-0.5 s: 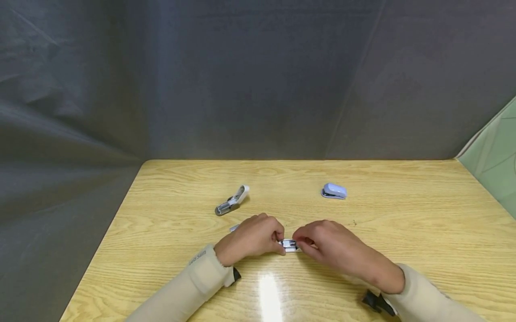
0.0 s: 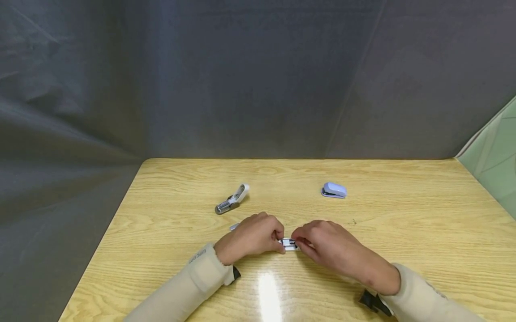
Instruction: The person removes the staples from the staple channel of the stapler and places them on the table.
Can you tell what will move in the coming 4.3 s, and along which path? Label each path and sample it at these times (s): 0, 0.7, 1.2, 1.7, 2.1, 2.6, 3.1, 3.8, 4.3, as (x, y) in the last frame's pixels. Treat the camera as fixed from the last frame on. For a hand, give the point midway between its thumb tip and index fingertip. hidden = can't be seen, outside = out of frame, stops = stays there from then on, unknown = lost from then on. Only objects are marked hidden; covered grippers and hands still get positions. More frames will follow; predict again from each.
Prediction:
right hand: (301, 243) (303, 244) (300, 247) (295, 247) (291, 242) (291, 242) (296, 240) (299, 248) (299, 263)

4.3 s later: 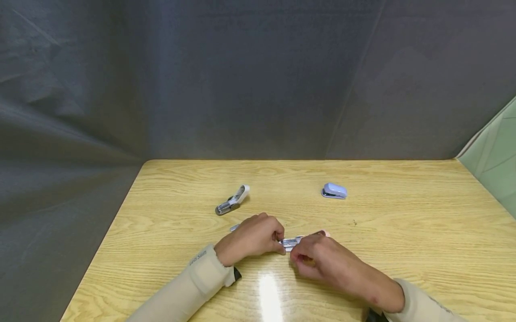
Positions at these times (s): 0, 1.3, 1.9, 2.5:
right hand: (299, 264) (307, 273) (307, 274) (311, 269)

